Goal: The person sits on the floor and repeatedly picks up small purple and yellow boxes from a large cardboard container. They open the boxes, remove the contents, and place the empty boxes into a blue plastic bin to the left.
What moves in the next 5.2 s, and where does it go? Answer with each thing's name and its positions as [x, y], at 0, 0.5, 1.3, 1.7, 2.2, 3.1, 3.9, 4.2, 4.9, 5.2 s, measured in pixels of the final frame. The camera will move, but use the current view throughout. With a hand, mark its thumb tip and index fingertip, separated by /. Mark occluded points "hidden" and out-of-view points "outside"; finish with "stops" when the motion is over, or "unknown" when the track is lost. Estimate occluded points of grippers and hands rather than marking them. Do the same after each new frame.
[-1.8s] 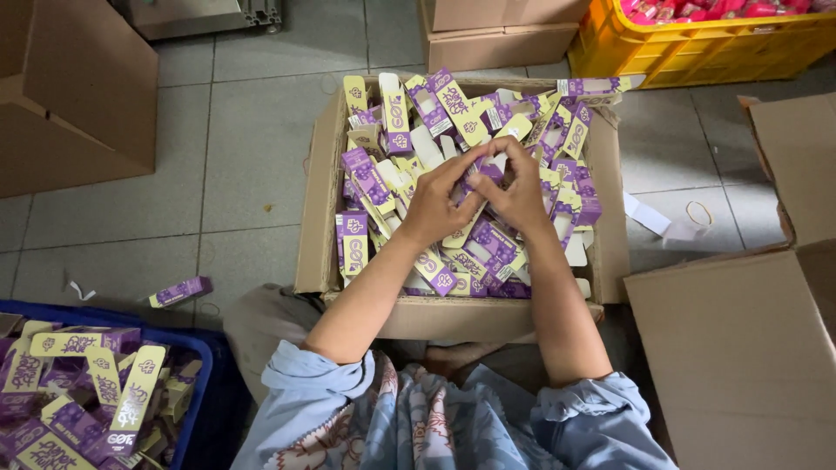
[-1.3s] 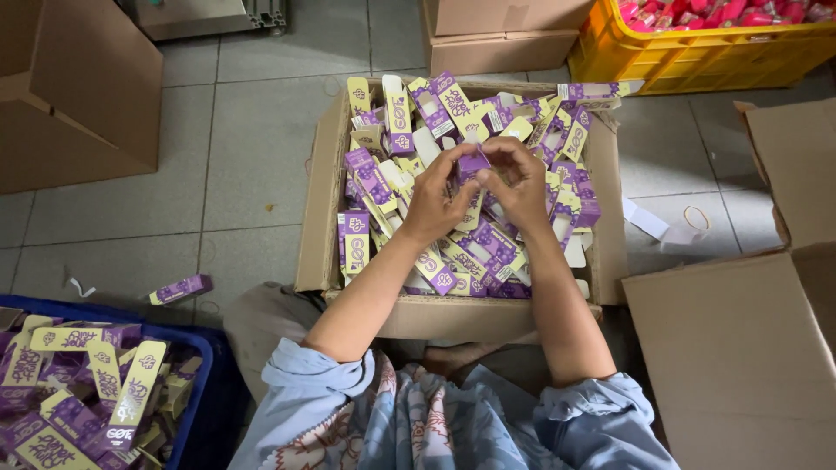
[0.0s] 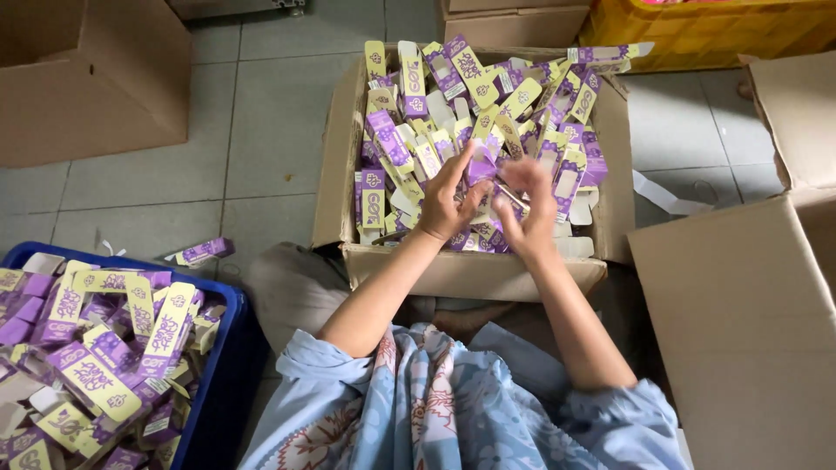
large cardboard container of small boxes: [477, 167] [477, 163] [485, 154] [488, 153] [482, 157] stops
small purple and yellow box: [482, 162] [466, 161] [477, 162] [474, 166] [474, 167] [479, 92] [475, 112] [477, 117] [467, 113] [469, 112]
left hand: [491, 180]/[476, 137] [471, 178]/[463, 144] [487, 181]/[481, 136] [483, 184]/[475, 159] [485, 185]/[477, 155] [494, 94]/[472, 53] [489, 108]/[484, 87] [484, 131]/[482, 90] [467, 127]/[466, 88] [473, 128]/[469, 85]
right hand: [497, 195]/[515, 165] [476, 275]/[494, 254] [481, 273]/[499, 262] [479, 271]/[500, 261] [477, 274]/[496, 258] [497, 101]/[496, 75] [483, 100]/[489, 98] [476, 111]/[489, 102] [475, 101]/[477, 86] [478, 103]/[478, 90]

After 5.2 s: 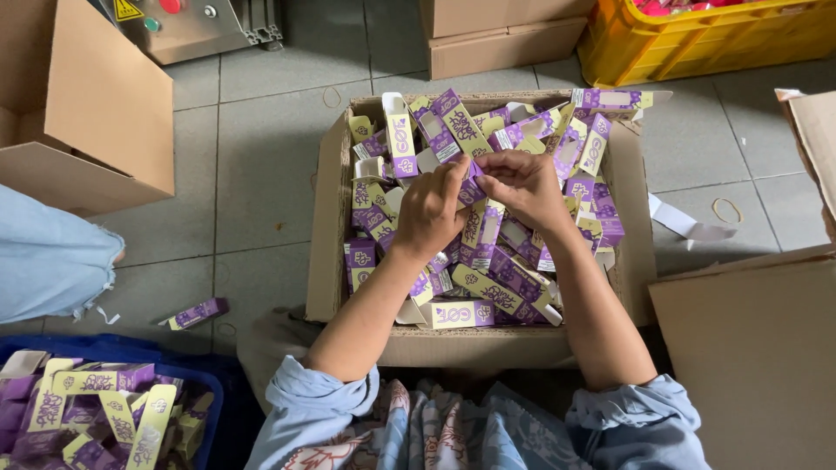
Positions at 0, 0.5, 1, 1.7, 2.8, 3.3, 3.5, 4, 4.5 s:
small purple and yellow box: [470, 185] [475, 186] [458, 174] [457, 186] [430, 190] [440, 185] [457, 190] [476, 193] [487, 195]
left hand: [477, 194]/[468, 155] [466, 186]/[468, 157] [471, 183]/[454, 143] [475, 190]/[466, 164] [408, 151]/[435, 160] [406, 151]/[440, 160] [426, 151]/[450, 166] [439, 161]/[444, 179] [446, 157]/[455, 171]
right hand: [480, 182]/[478, 165] [485, 176]/[479, 163] [482, 180]/[467, 170] [471, 192]/[468, 173] [444, 214]/[448, 184] [481, 208]/[457, 187] [483, 212]/[491, 208] [491, 201]/[501, 209] [479, 204]/[504, 208]

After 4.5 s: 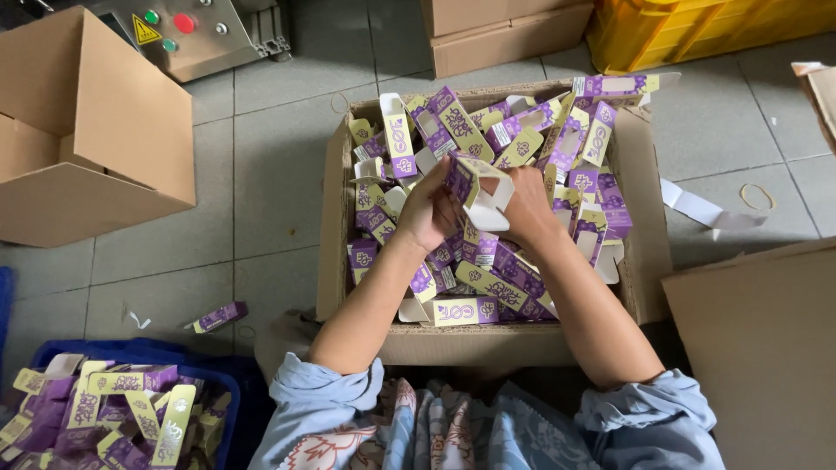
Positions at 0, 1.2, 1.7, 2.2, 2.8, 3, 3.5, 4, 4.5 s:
small purple and yellow box: [478, 189] [388, 168] stops
stack of flattened purple and yellow boxes: hidden hidden hidden hidden [557, 291] [581, 284] [554, 158] [553, 168] [519, 182]
small purple and yellow box: hidden hidden [546, 220] [483, 240] [465, 250] stops
left hand: [442, 154]/[453, 167] [447, 266]/[438, 253] [450, 279]/[446, 269] [451, 280]/[446, 270] [452, 286]/[449, 277] [448, 283]/[445, 269] [447, 282]/[445, 268] [448, 271]/[443, 248] [467, 198]/[474, 162]
right hand: [480, 199]/[505, 203] [567, 245]/[577, 210] [543, 263]/[569, 252] [550, 279]/[559, 260] [561, 305]/[562, 288] [618, 303]/[625, 270] [574, 173]/[597, 156] [587, 183]/[591, 172] [439, 257]/[463, 203]

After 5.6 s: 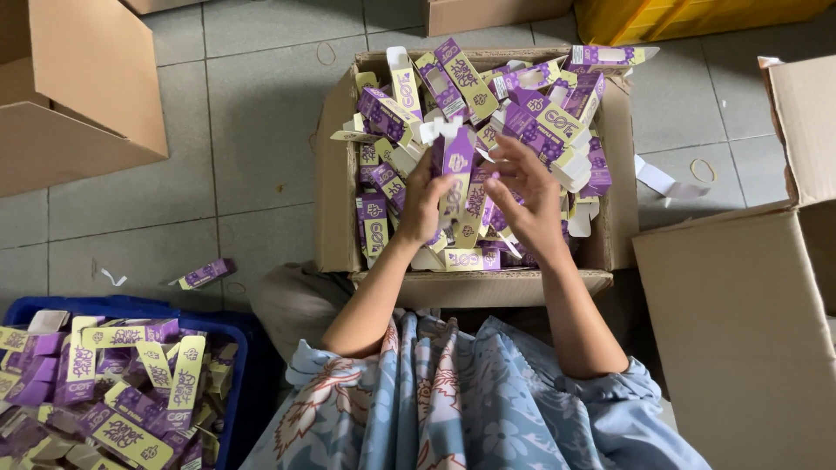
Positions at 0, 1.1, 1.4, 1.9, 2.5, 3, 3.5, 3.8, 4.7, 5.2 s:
small purple and yellow box: [455, 170] [482, 225] [485, 240] [482, 242] [469, 237] [468, 235] [453, 216] [453, 220] [456, 236] [462, 238]
left hand: [456, 177]/[462, 154] [487, 254]/[466, 199] [488, 259]/[492, 222] [477, 258]/[488, 246] [465, 242]/[466, 225] [451, 235]/[465, 219] [455, 234]/[479, 230] [455, 234]/[479, 230] [454, 246]/[473, 242] [464, 252]/[485, 249]
right hand: [485, 179]/[492, 136] [489, 243]/[494, 215] [488, 255]/[492, 233] [491, 261]/[497, 243] [483, 246]/[478, 223] [476, 257]/[476, 239] [484, 244]/[484, 241] [476, 236]/[498, 200] [483, 257]/[479, 247] [479, 256]/[497, 214]

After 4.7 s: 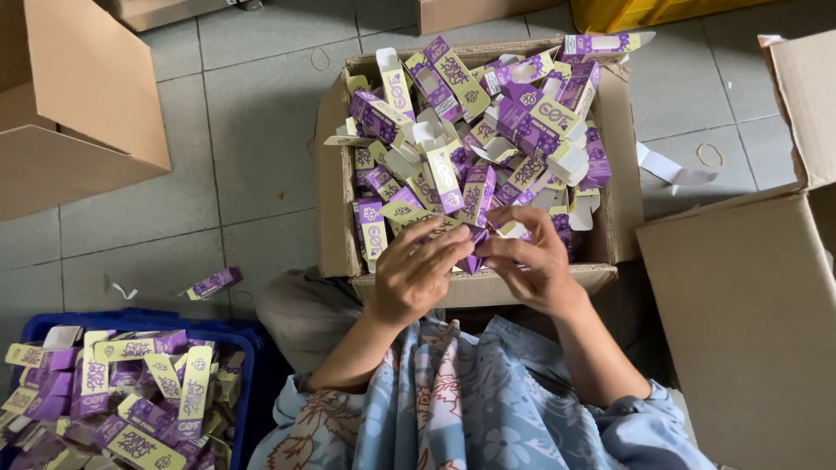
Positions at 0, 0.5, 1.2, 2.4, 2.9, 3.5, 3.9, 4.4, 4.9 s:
small purple and yellow box: [455, 238] [461, 240] [503, 203] [468, 225] [370, 167] [390, 163] [383, 169] stops
small purple and yellow box: hidden hidden hidden hidden hidden [562, 123] [469, 190] [459, 204] [450, 193]
left hand: [453, 248]/[471, 244] [464, 254]/[484, 250] [465, 249]/[430, 230] [449, 225]/[447, 201] [387, 184]/[360, 169] [398, 177]/[365, 153] [491, 239]/[477, 165] [468, 209]/[453, 209] [489, 214]/[440, 168]
right hand: [483, 258]/[478, 248] [479, 257]/[496, 214] [528, 204]/[510, 191] [462, 237]/[464, 221] [555, 152]/[571, 131] [553, 155]/[587, 114] [464, 230]/[476, 183] [451, 240]/[460, 223] [459, 222]/[469, 190]

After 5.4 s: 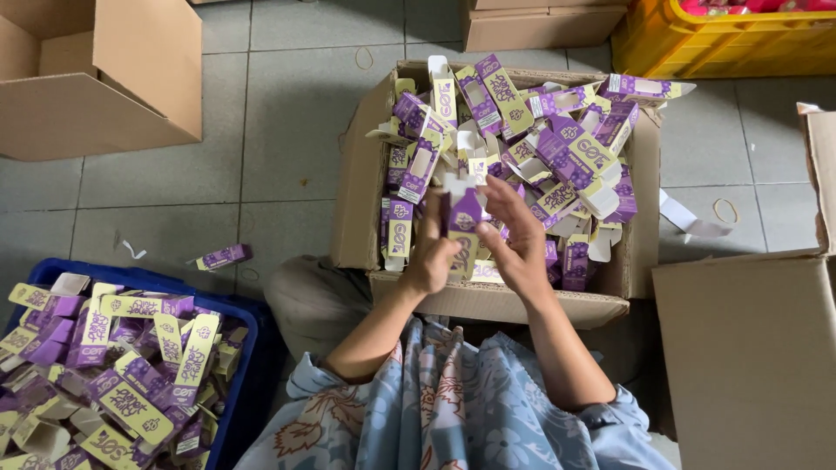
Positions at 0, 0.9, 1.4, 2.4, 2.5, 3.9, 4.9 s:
small purple and yellow box: [462, 222] [493, 251] [496, 252] [489, 253] [488, 253] [476, 251] [460, 229]
left hand: [462, 241]/[467, 203] [510, 279]/[496, 228] [507, 284]/[498, 233] [493, 273]/[491, 258] [492, 274]/[490, 260] [467, 250]/[479, 223] [461, 233]/[484, 227]
right hand: [476, 225]/[483, 176] [496, 261]/[494, 231] [495, 265]/[514, 248] [499, 277]/[504, 260] [504, 276]/[505, 264] [473, 276]/[480, 244] [485, 259]/[490, 255]

